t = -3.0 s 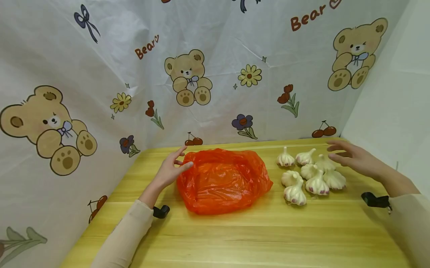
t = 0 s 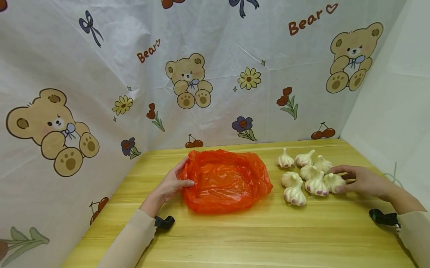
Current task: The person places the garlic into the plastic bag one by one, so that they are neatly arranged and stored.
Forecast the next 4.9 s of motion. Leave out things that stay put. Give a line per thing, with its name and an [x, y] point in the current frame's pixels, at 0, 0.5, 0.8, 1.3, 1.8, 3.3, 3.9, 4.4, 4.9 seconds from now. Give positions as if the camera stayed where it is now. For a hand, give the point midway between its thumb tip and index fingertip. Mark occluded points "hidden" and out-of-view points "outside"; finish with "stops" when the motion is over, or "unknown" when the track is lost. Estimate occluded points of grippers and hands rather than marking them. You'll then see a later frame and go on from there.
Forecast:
white garlic bulb: [334, 183] [335, 183] [335, 183] [335, 181] [333, 175] [300, 156] [278, 152] [262, 148] [246, 146]
right hand: [336, 181] [337, 182] [337, 182] [337, 179] [336, 174] [306, 153] [284, 148] [266, 144] [250, 144]

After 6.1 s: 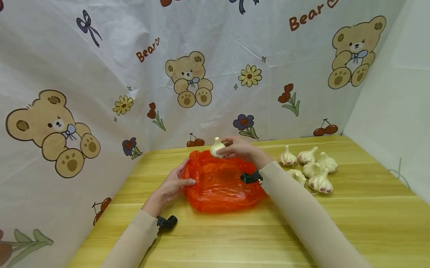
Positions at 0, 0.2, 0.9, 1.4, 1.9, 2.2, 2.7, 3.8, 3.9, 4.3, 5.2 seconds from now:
white garlic bulb: [218, 149] [213, 150] [208, 159] [209, 162] [209, 163] stops
right hand: [220, 149] [215, 151] [210, 159] [211, 162] [212, 164] [212, 164] [212, 164] [213, 158] [214, 159] [221, 163] [249, 176]

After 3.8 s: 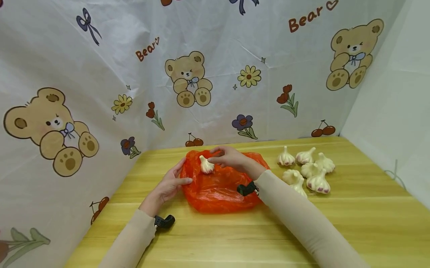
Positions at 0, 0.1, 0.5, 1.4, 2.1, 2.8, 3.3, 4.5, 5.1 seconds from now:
white garlic bulb: [300, 191] [300, 191] [300, 191] [300, 191] [300, 191] [300, 191] [300, 191] [296, 199] [293, 199]
right hand: [212, 158] [213, 158] [220, 163] [248, 176] [280, 174] [300, 174] [301, 182] [299, 201] [295, 199]

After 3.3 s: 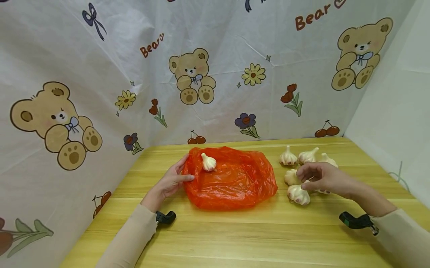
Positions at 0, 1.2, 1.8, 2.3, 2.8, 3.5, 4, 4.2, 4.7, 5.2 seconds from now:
white garlic bulb: [298, 195] [298, 198] [295, 199] [295, 196] [295, 188] [288, 179] [271, 173] [262, 170] [250, 162] [238, 158]
right hand: [303, 182] [300, 201] [297, 199] [297, 194] [297, 184] [291, 180] [274, 174] [267, 170] [255, 161] [241, 160]

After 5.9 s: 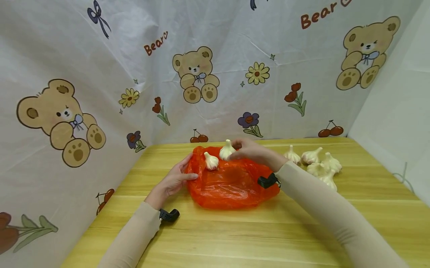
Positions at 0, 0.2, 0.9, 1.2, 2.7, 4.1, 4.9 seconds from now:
white garlic bulb: [227, 152] [226, 151] [226, 158] [226, 160] [228, 165] stops
right hand: [230, 156] [228, 156] [230, 161] [229, 163] [234, 160] [267, 178] [290, 184]

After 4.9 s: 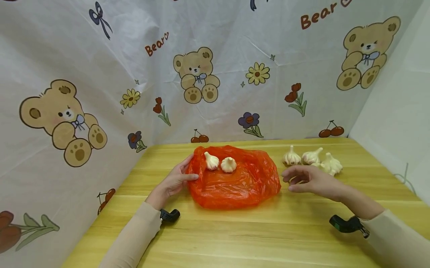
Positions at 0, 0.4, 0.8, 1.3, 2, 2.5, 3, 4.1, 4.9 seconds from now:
white garlic bulb: [325, 184] [325, 184] [325, 184] [325, 184] [325, 184] [325, 185] [326, 186] [327, 184] [316, 180]
right hand: [290, 184] [308, 178] [326, 173] [339, 167] [334, 175] [331, 182] [332, 186] [332, 186] [320, 182]

